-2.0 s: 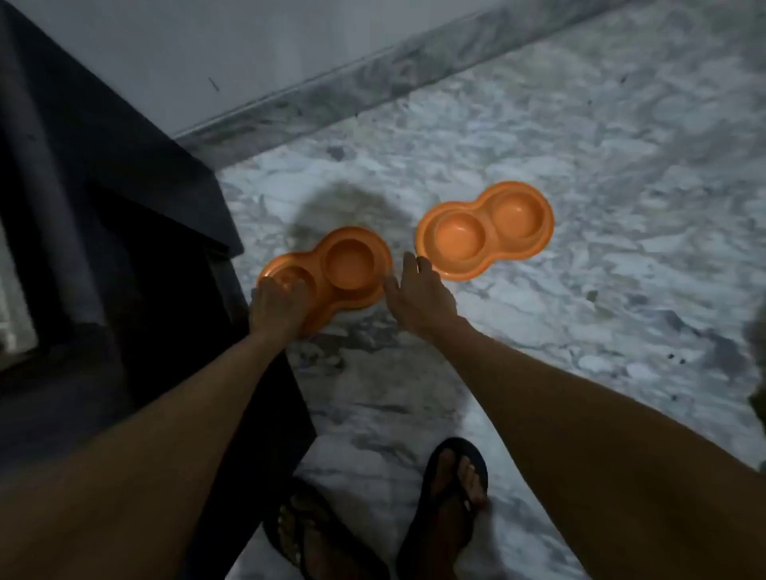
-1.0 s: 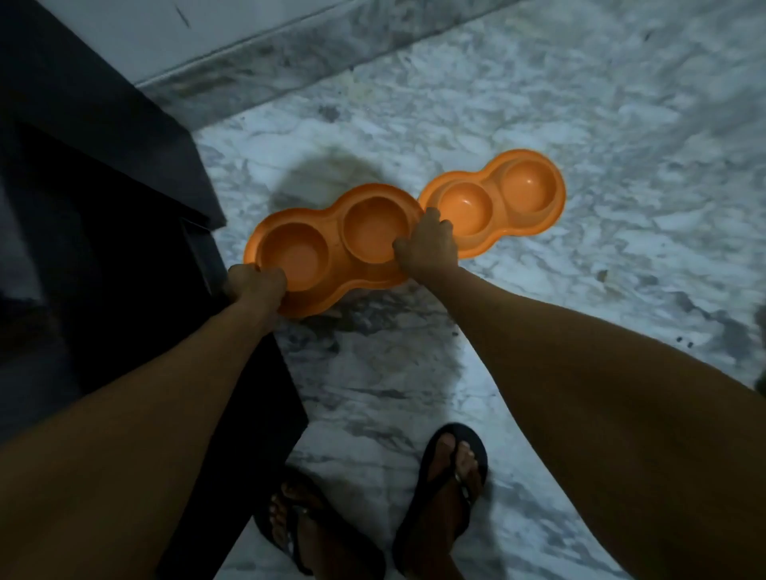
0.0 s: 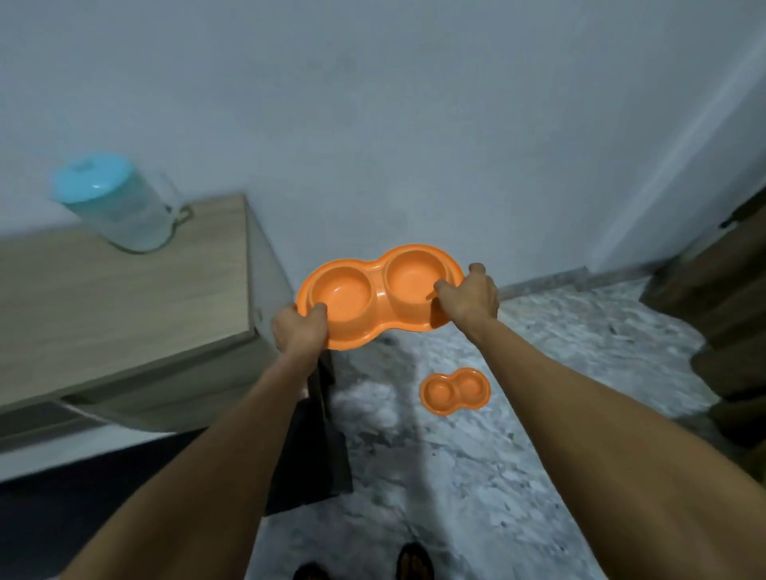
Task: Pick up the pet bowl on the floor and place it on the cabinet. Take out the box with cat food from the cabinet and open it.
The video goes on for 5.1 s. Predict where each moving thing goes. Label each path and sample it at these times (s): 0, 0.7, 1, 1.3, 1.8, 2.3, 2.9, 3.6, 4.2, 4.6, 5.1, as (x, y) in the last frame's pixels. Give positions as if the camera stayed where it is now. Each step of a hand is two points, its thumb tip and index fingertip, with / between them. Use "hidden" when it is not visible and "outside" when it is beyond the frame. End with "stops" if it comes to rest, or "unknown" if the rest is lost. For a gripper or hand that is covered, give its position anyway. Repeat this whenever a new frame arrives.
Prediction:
orange double pet bowl: (379, 295) (12, 364) outside outside outside outside outside stops
left hand: (324, 300)/(317, 310) outside outside outside outside outside outside outside outside outside outside
right hand: (440, 279)/(473, 267) (63, 338)/(134, 309) outside/(25, 336) outside outside/(5, 301) outside outside outside outside outside outside

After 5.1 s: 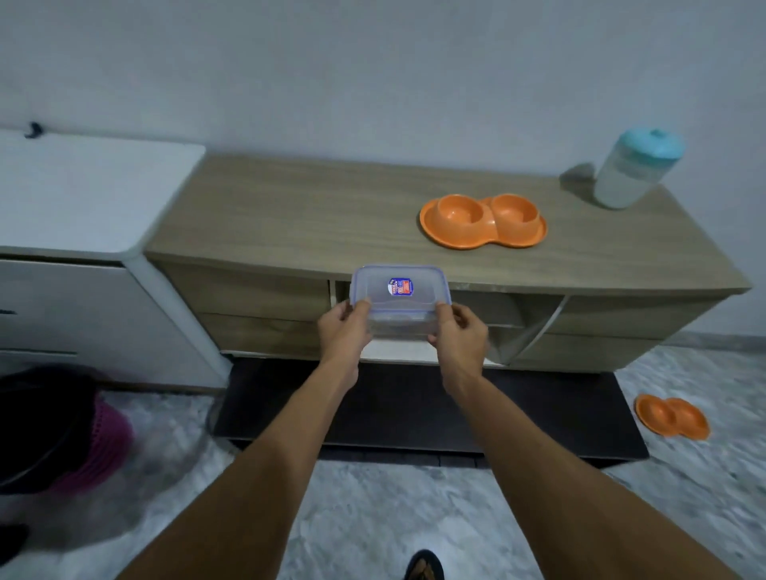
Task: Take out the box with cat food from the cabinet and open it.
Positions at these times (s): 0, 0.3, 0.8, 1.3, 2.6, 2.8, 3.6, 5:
clear plastic cat food box: (400, 303) (402, 255) (382, 207) (371, 203) stops
clear box lid with sticker: (400, 287) (403, 240) (383, 193) (370, 189) (372, 198) stops
left hand: (367, 304)/(371, 304) (370, 252)/(373, 256) (356, 203)/(356, 204) (347, 204)/(348, 202) (340, 168)/(341, 194) (338, 168)/(336, 189) (369, 207)/(352, 221) (333, 183)/(328, 211)
right hand: (438, 301)/(432, 306) (439, 256)/(435, 259) (413, 206)/(411, 214) (394, 202)/(396, 211) (413, 179)/(408, 202) (414, 180)/(408, 203) (366, 174)/(373, 188) (372, 161)/(388, 172)

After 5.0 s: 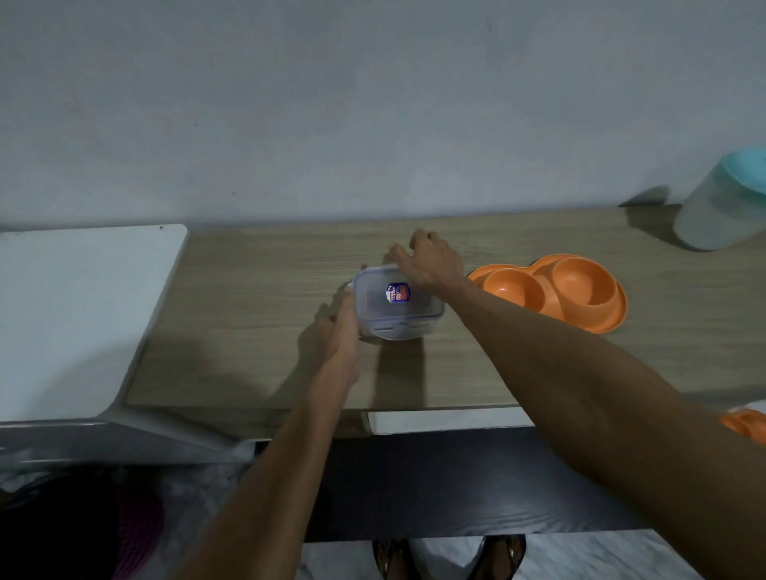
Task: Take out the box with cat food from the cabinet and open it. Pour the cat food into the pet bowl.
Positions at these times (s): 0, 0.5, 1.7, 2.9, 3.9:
clear plastic cat food box: (399, 305) (399, 305) (399, 305) (393, 287) (579, 242)
clear box lid with sticker: (399, 293) (399, 290) (411, 380) (409, 362) (404, 360)
left hand: (349, 289)/(344, 311) (351, 286)/(352, 299) (372, 381)/(364, 384) (398, 369)/(385, 340) (528, 333)/(476, 293)
right hand: (394, 246)/(413, 249) (453, 287)/(448, 297) (455, 363)/(468, 373) (426, 289)/(429, 296) (610, 249)/(629, 255)

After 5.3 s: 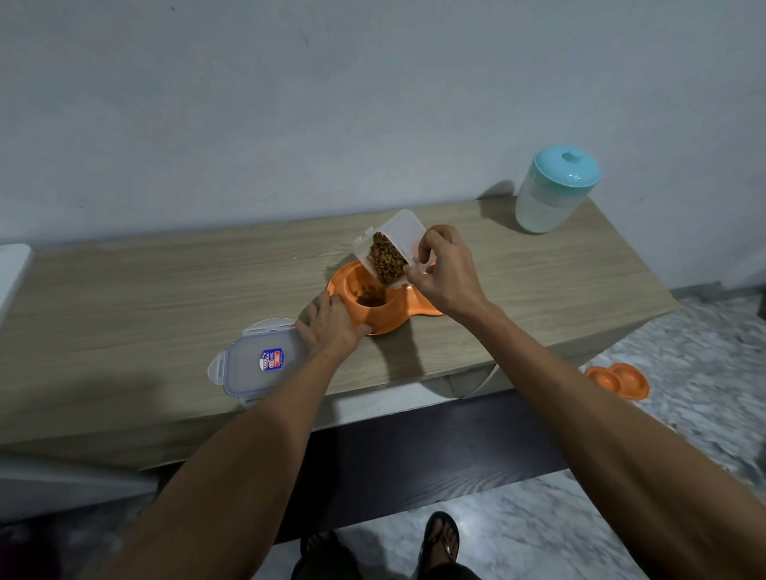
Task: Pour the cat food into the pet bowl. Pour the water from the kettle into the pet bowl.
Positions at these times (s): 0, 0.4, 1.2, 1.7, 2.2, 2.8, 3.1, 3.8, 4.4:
clear plastic cat food box: (393, 248) (391, 248) (410, 241) (391, 248) (333, 223) (316, 233) stops
left hand: (372, 327)/(339, 299) (374, 328)/(340, 298) (375, 328)/(340, 299) (373, 325)/(340, 298) (363, 330)/(339, 298) (359, 329)/(333, 293) (357, 327)/(338, 295) (450, 297)/(409, 250) (457, 294)/(407, 253)
right hand: (411, 270)/(422, 262) (408, 270)/(419, 261) (444, 250)/(456, 252) (426, 254)/(434, 259) (367, 225)/(370, 230) (348, 230)/(349, 234) (367, 228)/(361, 235) (573, 195)/(561, 202) (611, 165)/(595, 171)

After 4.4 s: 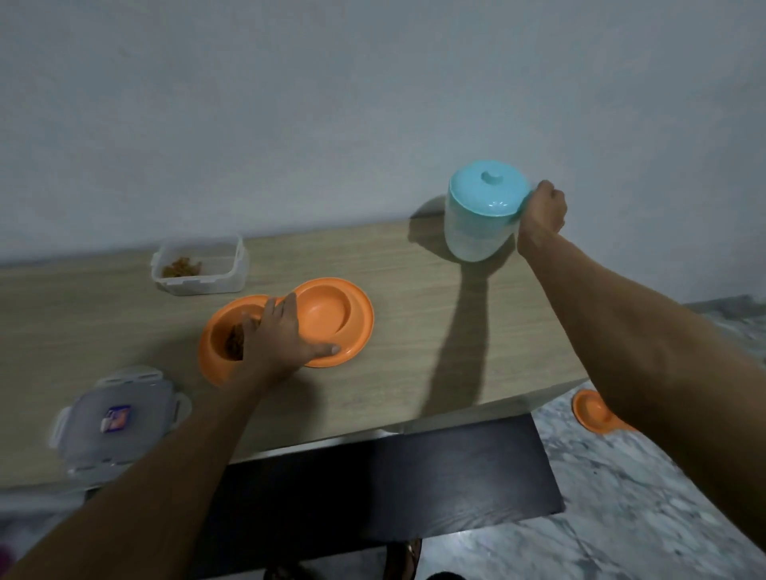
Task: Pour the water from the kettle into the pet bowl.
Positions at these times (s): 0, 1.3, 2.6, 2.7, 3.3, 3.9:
water pitcher with blue lid: (485, 212) (420, 262) (386, 278) stops
right hand: (545, 187)/(533, 191) (464, 230)/(466, 242) (418, 224)/(419, 252) (419, 224)/(420, 252) (423, 222)/(424, 250) (428, 230)/(434, 246)

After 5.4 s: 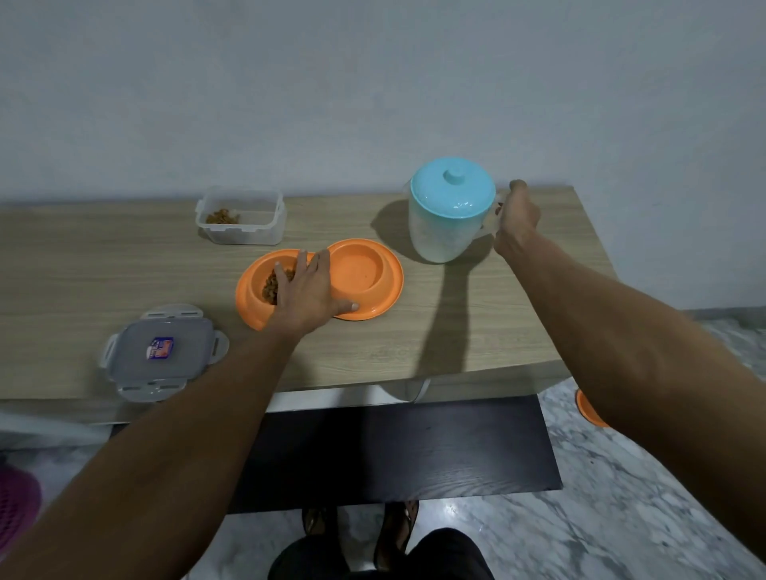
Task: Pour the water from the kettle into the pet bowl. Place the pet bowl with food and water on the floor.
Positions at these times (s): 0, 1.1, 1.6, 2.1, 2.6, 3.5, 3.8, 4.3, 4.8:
orange double pet bowl: (320, 283) (324, 296) (435, 343) (693, 474) outside (634, 391) (577, 393) (539, 400) (537, 401)
left hand: (361, 301)/(324, 246) (269, 292)/(260, 303) (382, 326)/(360, 328) (620, 439)/(578, 428) (755, 438)/(703, 428) (600, 389)/(594, 391) (549, 389)/(538, 393) (516, 400)/(502, 398) (514, 403)/(503, 401)
right hand: (509, 183)/(498, 199) (379, 286)/(404, 294) (507, 350)/(525, 362) outside outside (674, 399)/(685, 399) (609, 397)/(618, 396) (567, 404)/(574, 402) (566, 407)/(572, 405)

